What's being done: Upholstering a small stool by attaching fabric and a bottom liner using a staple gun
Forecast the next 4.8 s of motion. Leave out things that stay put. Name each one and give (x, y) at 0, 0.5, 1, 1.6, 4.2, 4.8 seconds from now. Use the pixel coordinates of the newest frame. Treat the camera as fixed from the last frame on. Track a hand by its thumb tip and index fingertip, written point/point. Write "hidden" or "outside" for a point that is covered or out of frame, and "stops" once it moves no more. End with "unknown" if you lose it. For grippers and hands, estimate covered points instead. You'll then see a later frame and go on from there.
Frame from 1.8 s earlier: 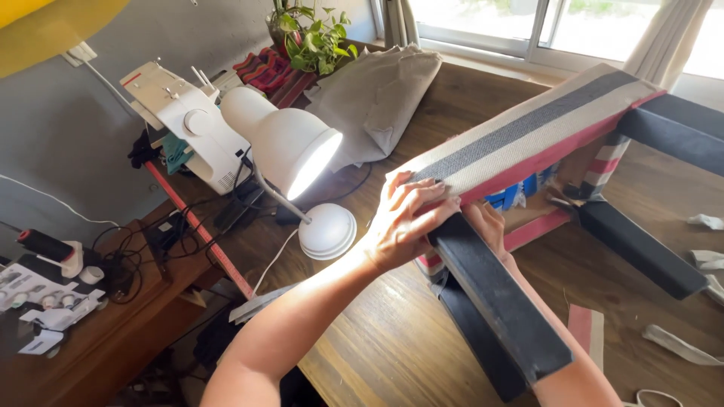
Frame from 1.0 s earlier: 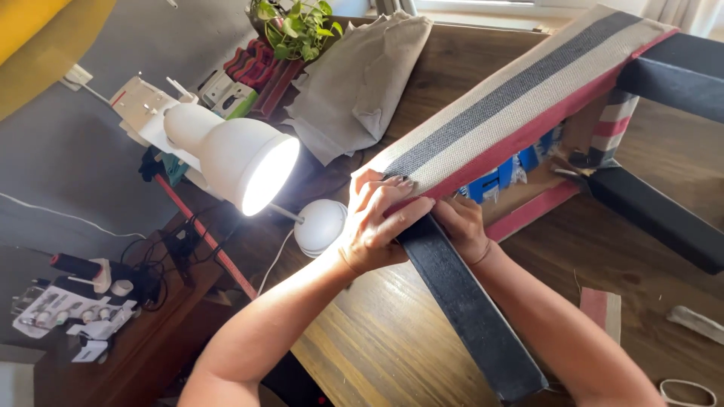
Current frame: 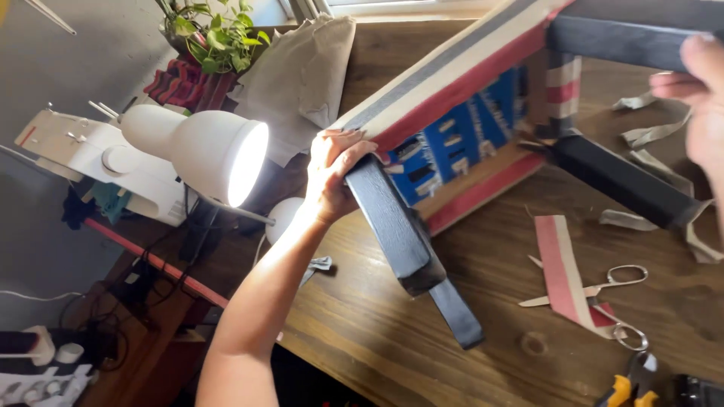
small stool with striped fabric and black legs: (469, 136) (511, 161) (484, 190) (509, 191) (524, 202) (518, 195)
left hand: (389, 168)/(374, 146) (408, 190)/(404, 165) (415, 212)/(399, 197) (415, 220)/(406, 199) (420, 213)/(411, 200) (422, 210)/(414, 194)

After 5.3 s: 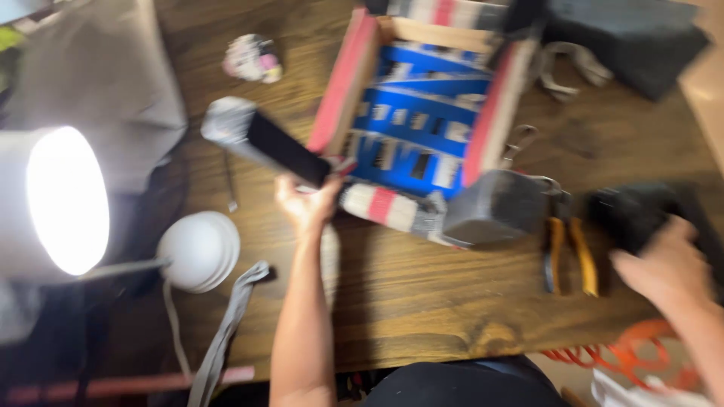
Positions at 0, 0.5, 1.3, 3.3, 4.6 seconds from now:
small stool with striped fabric and black legs: (419, 119) (415, 120) (386, 97) (432, 114) (405, 136)
black pneumatic staple gun: (650, 226) (560, 193) (419, 142) hidden (534, 238)
left hand: (340, 171)/(317, 165) (333, 178)/(309, 167) (326, 174)/(309, 169) (377, 220)/(356, 169) (381, 258)/(416, 219)

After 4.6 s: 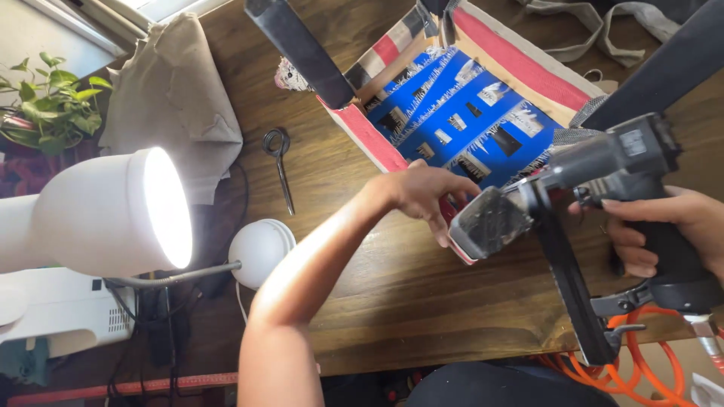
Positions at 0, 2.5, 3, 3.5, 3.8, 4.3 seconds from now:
small stool with striped fabric and black legs: (464, 119) (472, 124) (471, 120) (465, 124) (458, 124) (440, 126)
black pneumatic staple gun: (622, 215) outside (705, 211) (705, 211) (705, 211) hidden
left hand: (447, 247)/(481, 204) (481, 237)/(492, 223) (487, 230)/(493, 227) (478, 209)/(466, 206) (506, 182)/(474, 184) (531, 176)/(514, 175)
right hand: (609, 209)/(569, 214) outside (557, 231)/(594, 219) (517, 186)/(548, 172) (519, 205)/(576, 159) (549, 190)/(584, 134)

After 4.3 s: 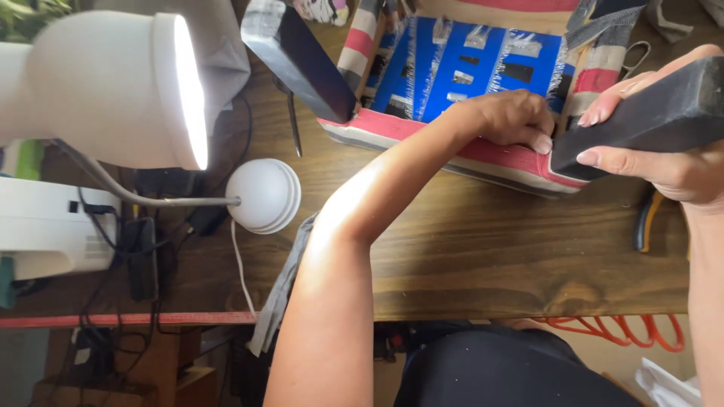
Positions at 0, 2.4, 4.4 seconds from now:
small stool with striped fabric and black legs: (469, 79) (486, 94) (565, 112)
left hand: (548, 149)/(530, 147) (606, 154)/(608, 149) (620, 161)/(630, 163)
right hand: (583, 154)/(637, 96) (597, 192)/(685, 202) unknown

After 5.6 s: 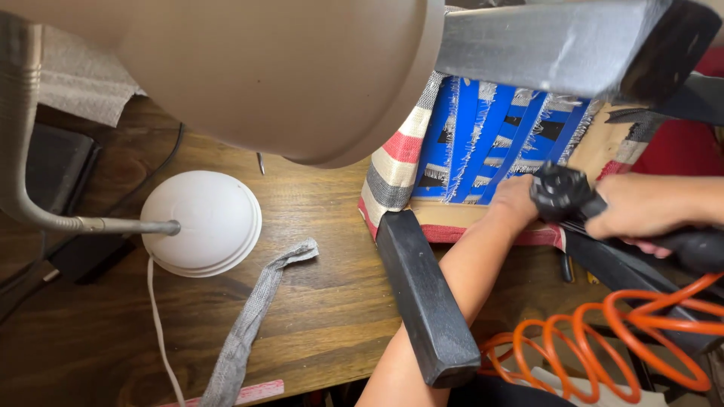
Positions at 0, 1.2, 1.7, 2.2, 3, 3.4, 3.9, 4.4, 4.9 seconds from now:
small stool with striped fabric and black legs: (509, 141) (515, 135) (509, 142) (518, 158) (520, 165) (510, 159) (513, 160) (507, 130) (521, 122)
black pneumatic staple gun: (611, 215) (603, 212) (642, 213) (669, 222) (712, 235) (704, 226) (700, 247) (705, 252) (699, 232)
left hand: (543, 194)/(540, 203) (487, 227)/(494, 224) (483, 226)/(492, 227) (481, 228)/(476, 212) (550, 243)/(566, 213) (541, 239)/(551, 213) (543, 238)/(554, 213) (544, 217)/(558, 183) (564, 214)/(568, 160)
right hand: (595, 227)/(620, 236) (592, 225)/(610, 226) (626, 229)/(655, 233) unknown

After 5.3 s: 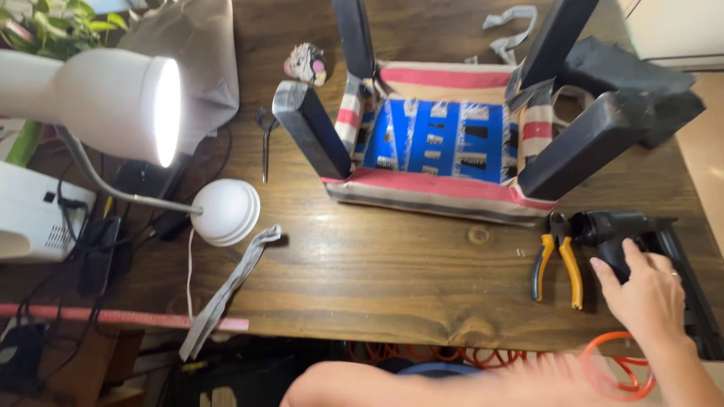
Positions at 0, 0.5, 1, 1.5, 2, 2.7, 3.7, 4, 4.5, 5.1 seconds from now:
small stool with striped fabric and black legs: (439, 138) (447, 147) (457, 131) (432, 107) (434, 114) (431, 113) (392, 107) (376, 126) (385, 104) (383, 112)
left hand: (539, 372)/(563, 310) (498, 291)/(502, 222) (479, 167)/(444, 162) (429, 81)/(404, 100) (436, 69)/(410, 94) (425, 63)/(408, 84) (431, 60)/(423, 79) (437, 66)/(427, 86) (404, 70)/(390, 85) (439, 220)/(428, 198)
right hand: (598, 266)/(629, 241) (521, 210)/(547, 196) (487, 223)/(535, 155) (465, 208)/(486, 138) (535, 148)/(519, 127) (519, 81)/(514, 69) (464, 178)/(529, 138) (507, 133)/(566, 104) (465, 44)/outside (497, 102)/(519, 58)

